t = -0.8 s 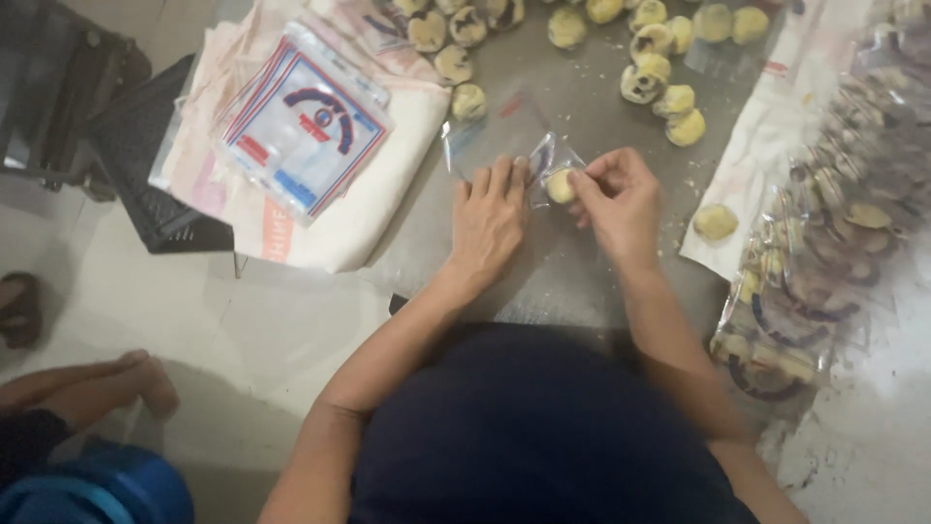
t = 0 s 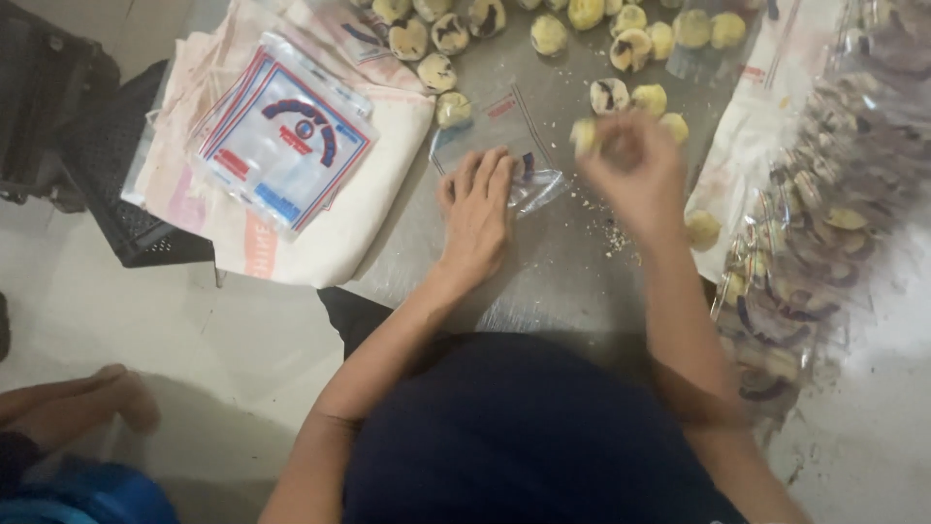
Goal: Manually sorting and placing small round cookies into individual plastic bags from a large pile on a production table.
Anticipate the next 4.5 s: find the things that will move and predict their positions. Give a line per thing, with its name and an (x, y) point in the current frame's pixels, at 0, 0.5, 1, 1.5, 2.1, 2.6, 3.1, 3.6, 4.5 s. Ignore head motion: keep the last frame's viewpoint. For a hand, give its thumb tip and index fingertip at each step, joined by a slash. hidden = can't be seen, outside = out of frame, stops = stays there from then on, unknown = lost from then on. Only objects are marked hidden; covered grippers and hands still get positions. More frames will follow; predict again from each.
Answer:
clear printed plastic bag: (495, 157) (493, 159) (493, 156) (493, 164) (492, 165) (493, 165) (501, 179) (500, 167) (505, 172)
round yellow cookie: hidden hidden hidden hidden hidden (459, 144) (461, 179) (463, 174) (462, 166)
round yellow cookie: (586, 138) hidden hidden hidden hidden (494, 140) (491, 164) (488, 154) (494, 150)
round yellow cookie with dark patches: (610, 96) (610, 96) (590, 150) (552, 218) (533, 185) (531, 140) (522, 150) (517, 135) (530, 136)
round yellow cookie: (649, 100) (649, 100) (649, 100) (649, 100) (649, 100) (649, 100) (642, 109) (613, 141) (556, 204)
round yellow cookie: (672, 128) (672, 128) (672, 128) (672, 128) (672, 128) (672, 128) (672, 128) (672, 128) (706, 227)
left hand: (500, 197)/(513, 161) (527, 211)/(519, 162) (521, 206)/(526, 160) (518, 203)/(532, 169) (508, 207)/(518, 186) (448, 211)/(470, 168) (505, 233)/(531, 193) (524, 209)/(527, 165) (536, 209)/(537, 174)
right hand: (589, 160)/(598, 137) (604, 176)/(593, 164) (586, 155)/(593, 141) (551, 227)/(561, 183) (538, 202)/(536, 201) (543, 217)/(531, 164) (625, 123)/(640, 96) (547, 234)/(537, 193) (664, 225)/(681, 195)

